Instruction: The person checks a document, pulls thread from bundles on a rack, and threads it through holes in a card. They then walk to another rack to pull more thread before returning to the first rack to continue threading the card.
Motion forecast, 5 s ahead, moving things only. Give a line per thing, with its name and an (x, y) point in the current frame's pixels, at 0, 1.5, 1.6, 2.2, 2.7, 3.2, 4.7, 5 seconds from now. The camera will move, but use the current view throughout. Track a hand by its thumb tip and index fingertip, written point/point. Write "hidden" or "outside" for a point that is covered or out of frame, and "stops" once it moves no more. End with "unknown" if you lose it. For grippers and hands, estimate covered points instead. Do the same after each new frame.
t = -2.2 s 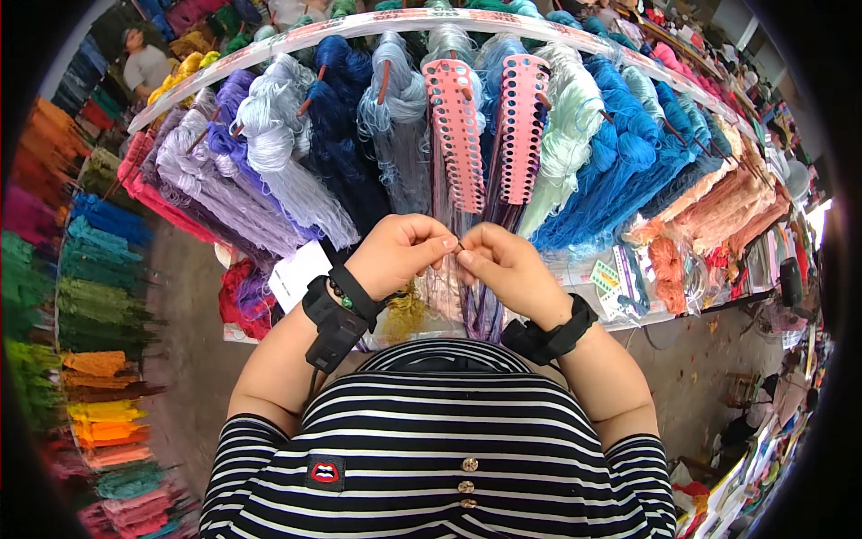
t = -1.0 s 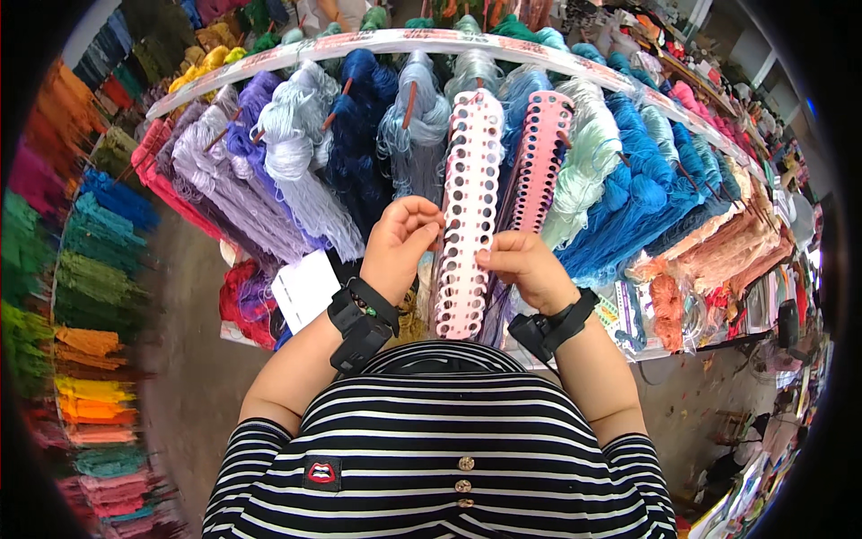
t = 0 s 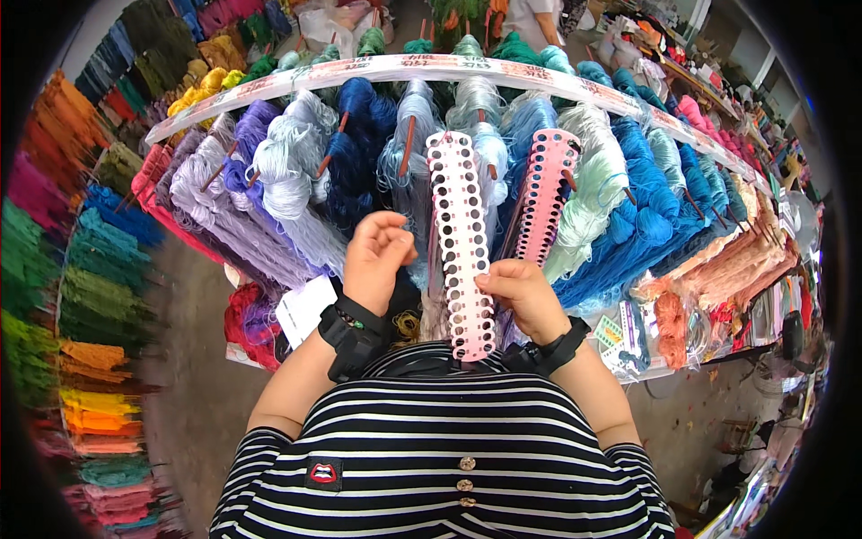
pink perforated thread card: (462, 247) (487, 215) (487, 216) (473, 201) (478, 203) (477, 199) (475, 193) (474, 200)
left hand: (407, 235)/(402, 219) (471, 238)/(455, 202) (471, 238)/(454, 203) (461, 225)/(445, 197) (465, 236)/(453, 202) (467, 238)/(454, 199) (458, 241)/(449, 211) (440, 239)/(433, 204)
right hand: (480, 279)/(479, 285) (504, 259)/(501, 263) (504, 259)/(501, 264) (527, 241)/(523, 235) (488, 237)/(478, 240) (485, 233)/(485, 244) (494, 242)/(494, 237) (500, 251)/(499, 245)

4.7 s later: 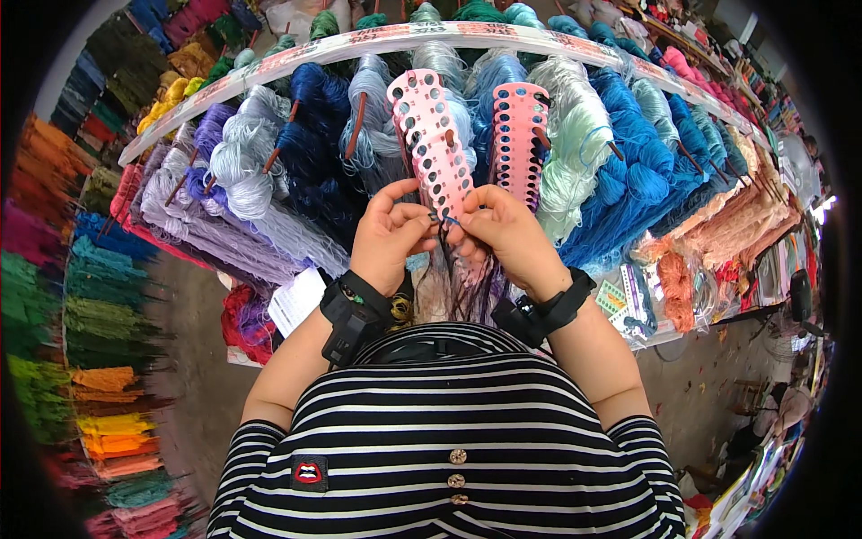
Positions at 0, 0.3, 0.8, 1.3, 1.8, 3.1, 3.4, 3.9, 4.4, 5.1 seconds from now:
pink perforated thread card: (438, 164) (436, 172) (437, 166) (440, 164) (435, 169) (447, 200) (450, 199) (447, 199) (454, 192) (447, 197)
short dark blue thread: (442, 222) (440, 217) (430, 219) (437, 217) (435, 239) (435, 224) (434, 232) (429, 234) (434, 229) (425, 234)
left hand: (426, 219)/(415, 187) (405, 219)/(395, 182) (401, 224)/(398, 182) (410, 239)/(418, 197) (433, 263)/(429, 201) (436, 236)/(446, 218) (429, 248)/(438, 243) (420, 252)/(431, 247) (419, 241)/(427, 247) (412, 244)/(418, 248)
right hand: (465, 216)/(466, 210) (475, 224)/(473, 218) (472, 229)/(469, 223) (477, 228)/(475, 223) (470, 209)/(474, 187) (469, 221)/(462, 229) (470, 221)/(467, 232) stops

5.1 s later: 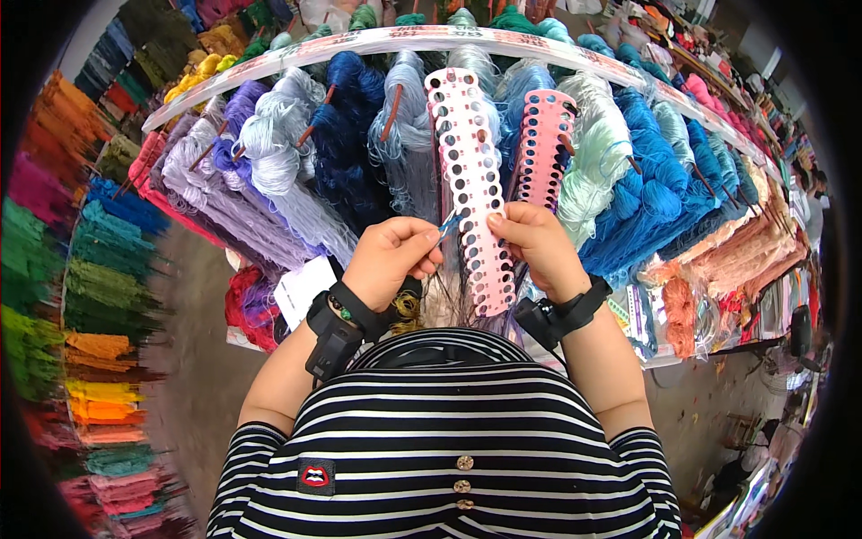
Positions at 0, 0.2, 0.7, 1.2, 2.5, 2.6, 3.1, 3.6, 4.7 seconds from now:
pink perforated thread card: (471, 193) (473, 193) (472, 194) (472, 195) (475, 185) (472, 185) (458, 174) (471, 208) (465, 207)
short dark blue thread: (447, 225) (445, 226) (441, 231) (441, 236) (406, 267) (405, 266) (355, 321) (324, 357) (326, 346)
left hand: (433, 233)/(439, 238) (433, 234)/(440, 238) (429, 249)/(447, 239) (430, 252)/(450, 243) (391, 271)/(399, 263) (384, 269)/(393, 261) (310, 340)/(313, 342) (294, 334)/(292, 335) (305, 326)/(298, 331)
right hand: (491, 218)/(489, 229) (492, 219)/(489, 230) (490, 221)/(482, 227) (490, 220)/(485, 228) (493, 216)/(493, 228) (493, 217)/(494, 230) (514, 205)/(513, 215) (572, 221)/(569, 190) (464, 346)/(465, 344)

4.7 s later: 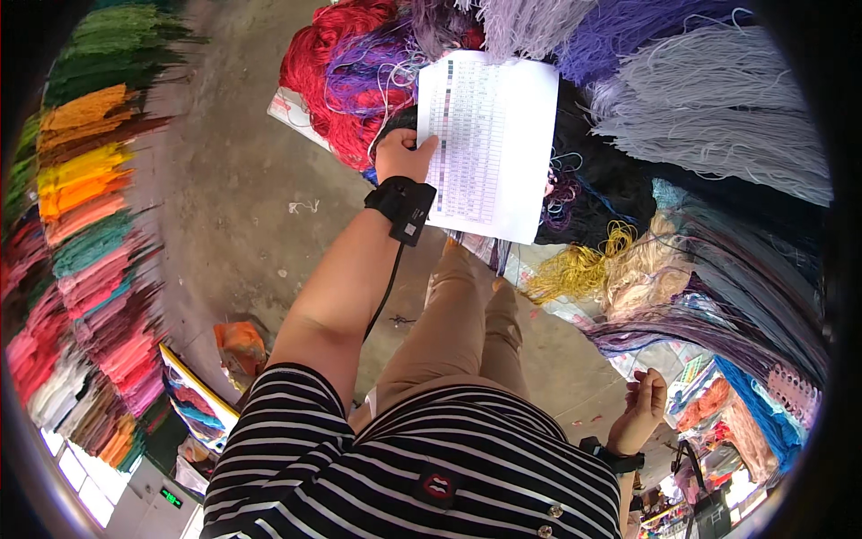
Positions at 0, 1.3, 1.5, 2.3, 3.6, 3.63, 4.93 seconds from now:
short dark blue thread: (408, 143) (380, 206) (380, 206) (380, 206) hidden hidden hidden
left hand: (433, 143)/(414, 142) (371, 245)/(368, 236) (364, 361)/(365, 361) (299, 368)/(303, 374) (141, 134)/(149, 135) (142, 121)/(150, 122) unknown
right hand: (650, 379)/(649, 371) (636, 355)/(631, 348) (601, 327)/(595, 316) (357, 315)/(364, 305) unknown

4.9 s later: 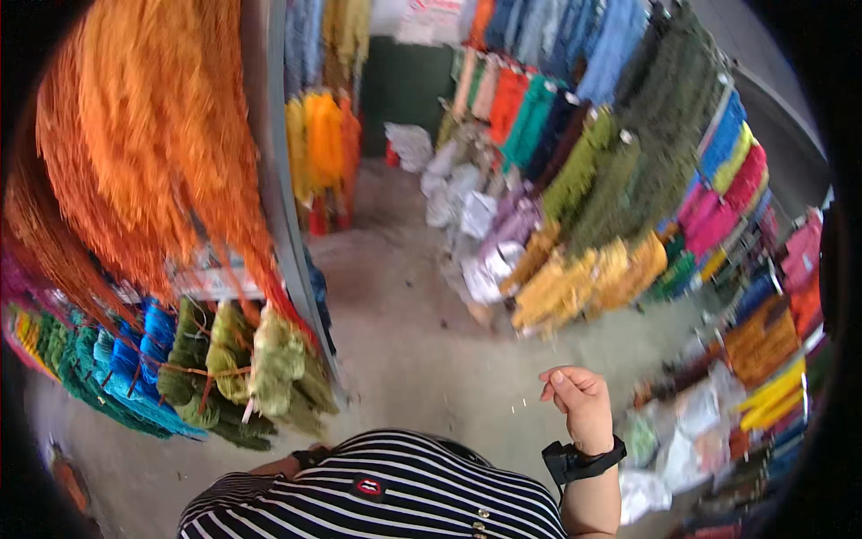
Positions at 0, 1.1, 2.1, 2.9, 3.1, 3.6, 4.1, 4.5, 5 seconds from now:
pale pink thread bundle: hidden (208, 8) (75, 67) (83, 55) (98, 42) stops
left hand: (342, 456)/(342, 458) (321, 272)/(317, 276) (258, 85)/(243, 86) unknown
right hand: (554, 377)/(541, 381) (284, 32)/(269, 34) unknown

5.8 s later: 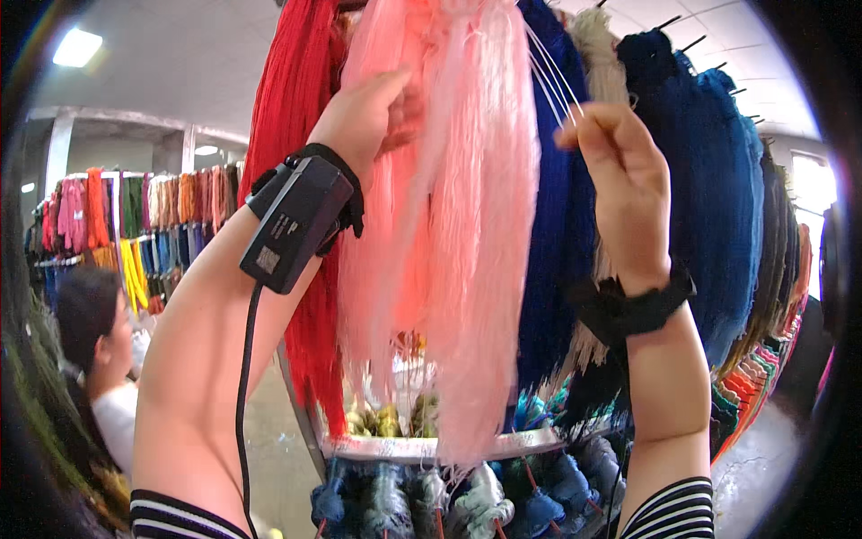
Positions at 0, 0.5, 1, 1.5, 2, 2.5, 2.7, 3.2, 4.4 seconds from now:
thin pale pink thread strands: (555, 88) (407, 474) (208, 531) (138, 493) (182, 404) (288, 346) (331, 330) (424, 316) (540, 287)
left hand: (404, 79)/(418, 93) (384, 469)/(407, 465) (192, 536)/outside (135, 491)/(143, 492) (180, 400)/(184, 404) (286, 343)/(290, 345) (323, 319)/(324, 321) (381, 303)/(382, 304) (538, 290)/(540, 294)
right hand: (580, 126)/(571, 130) (431, 493)/(416, 482) outside (137, 488)/(142, 494) (181, 401)/(182, 407) (288, 346)/(289, 350) (340, 325)/(340, 329) (455, 300)/(456, 303) (544, 281)/(543, 282)

